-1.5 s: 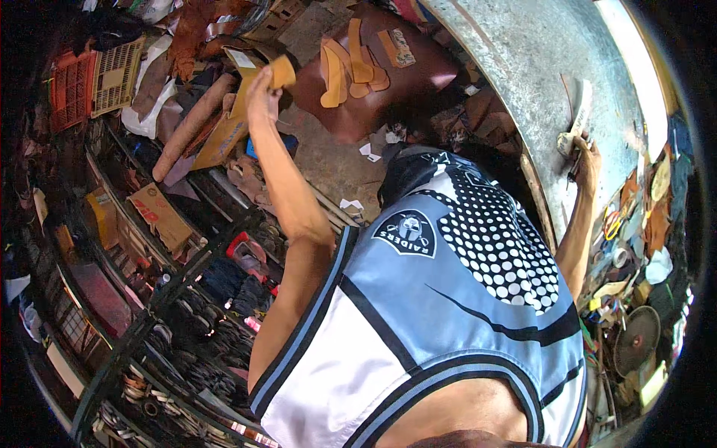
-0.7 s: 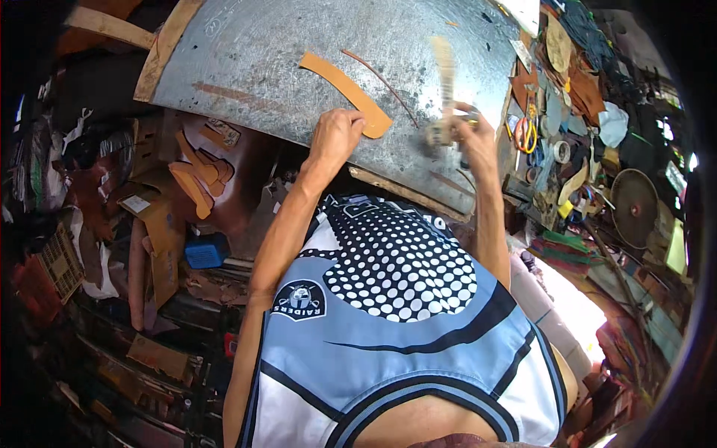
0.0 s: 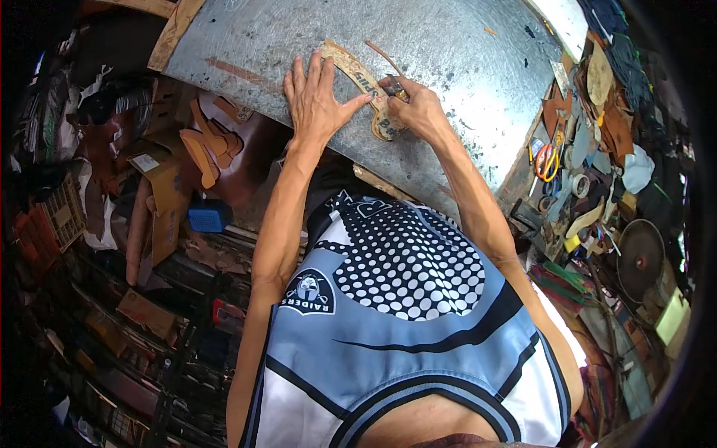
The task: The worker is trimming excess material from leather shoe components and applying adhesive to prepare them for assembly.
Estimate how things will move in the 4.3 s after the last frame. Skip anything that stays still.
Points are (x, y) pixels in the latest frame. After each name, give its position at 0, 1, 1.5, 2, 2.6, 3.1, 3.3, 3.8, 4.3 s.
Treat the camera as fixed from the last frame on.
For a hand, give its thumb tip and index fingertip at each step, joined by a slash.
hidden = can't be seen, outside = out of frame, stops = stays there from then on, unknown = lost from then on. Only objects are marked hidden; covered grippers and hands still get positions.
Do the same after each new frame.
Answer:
curved printed cardboard template: (363, 82) (362, 89) (355, 89) (359, 88) (357, 90) (356, 92) stops
metal utility knife: (397, 90) (407, 134) (406, 136) (410, 138) (406, 137) (402, 138) stops
right hand: (392, 101)/(387, 86) (401, 140)/(402, 118) (398, 140)/(402, 125) (402, 141)/(406, 126) (401, 143)/(401, 124) (397, 144)/(397, 124) stops

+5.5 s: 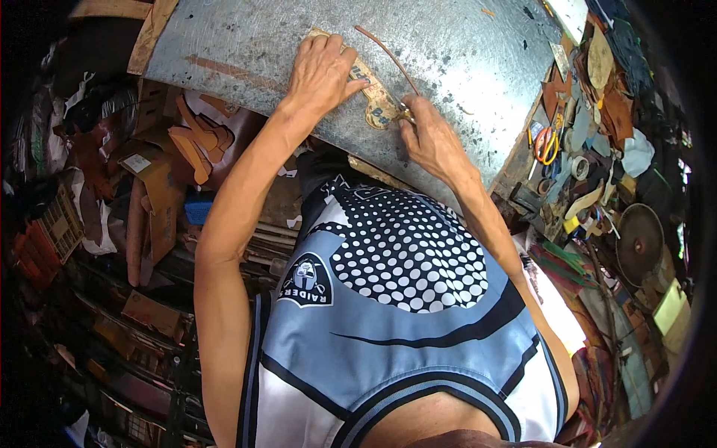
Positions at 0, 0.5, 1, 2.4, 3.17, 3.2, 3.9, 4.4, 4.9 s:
curved printed cardboard template: (364, 77) (384, 85) (411, 92) (404, 90) (393, 97) (393, 97) (383, 93) (384, 91) (373, 77)
metal utility knife: (407, 114) (394, 132) (413, 123) (409, 134) (406, 134) (406, 134) (405, 127) (410, 119) (373, 38)
left hand: (361, 80)/(351, 55) (386, 93)/(375, 57) (412, 102)/(402, 58) (399, 101)/(389, 61) (387, 110)/(378, 63) (386, 110)/(378, 63) (377, 112)/(369, 64) (381, 113)/(372, 65) (388, 108)/(361, 59)
right hand: (404, 121)/(407, 101) (394, 140)/(397, 121) (411, 134)/(418, 119) (408, 142)/(411, 131) (419, 147)/(411, 132) (419, 147)/(411, 132) (424, 137)/(411, 127) (429, 126)/(412, 113) (380, 47)/(371, 28)

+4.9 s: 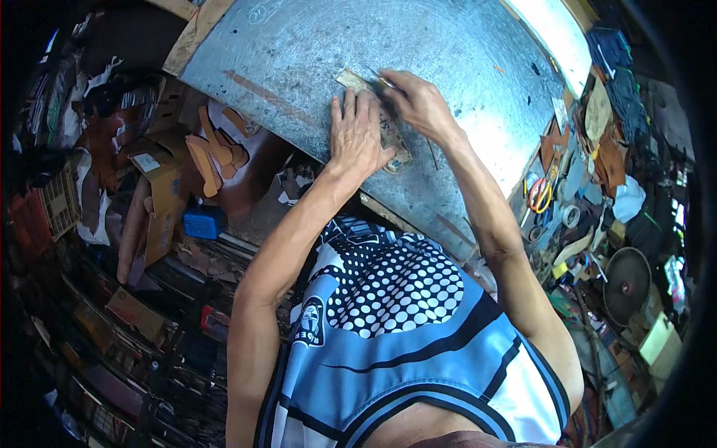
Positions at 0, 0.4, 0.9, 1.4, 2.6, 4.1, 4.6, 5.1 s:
metal utility knife: (385, 82) (361, 76) (357, 80) (386, 118) (418, 162) (393, 154) (399, 162) (398, 158)
left hand: (391, 148)/(372, 100) (390, 146)/(356, 85) (389, 146)/(356, 85) (388, 146)/(354, 88) (363, 113)/(352, 90) (376, 122)/(364, 96) (383, 129)/(369, 96) (394, 130)/(384, 96)
right hand: (391, 90)/(385, 72) (369, 80)/(360, 68) (369, 86)/(362, 73) (392, 125)/(390, 110) (419, 170)/(419, 148) (397, 160)/(391, 143) (404, 170)/(400, 152) (400, 171)/(404, 158)

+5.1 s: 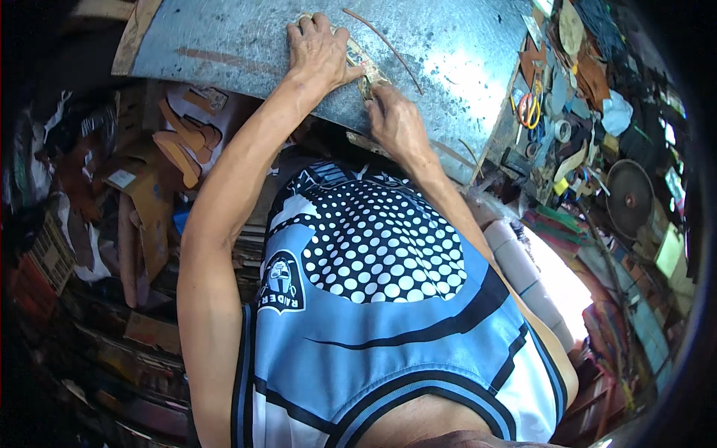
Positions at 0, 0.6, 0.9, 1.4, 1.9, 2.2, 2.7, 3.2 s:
curved tan leather piece: hidden hidden hidden (373, 67) (383, 55) (337, 24) outside outside
curved printed cardboard template: (354, 54) (376, 65) (380, 63) (371, 54) (398, 47) (419, 47) (420, 44) (469, 38)
metal utility knife: (369, 92) (383, 108) (388, 126) (404, 88) (429, 116) (427, 115) (433, 109) (475, 96)
left hand: (359, 64)/(339, 31) (376, 71)/(359, 39) (382, 72)/(364, 40) (375, 148)/(371, 119) (396, 89)/(405, 86) (338, 66)/(333, 51) (278, 36)/(251, 18) (420, 181)/(435, 155)
right hand: (374, 105)/(375, 90) (379, 114)/(385, 101) (386, 127)/(394, 114) (392, 96)/(408, 79) (419, 94)/(416, 89) (422, 89)/(420, 85) (427, 83)/(431, 82) (471, 74)/(471, 72)

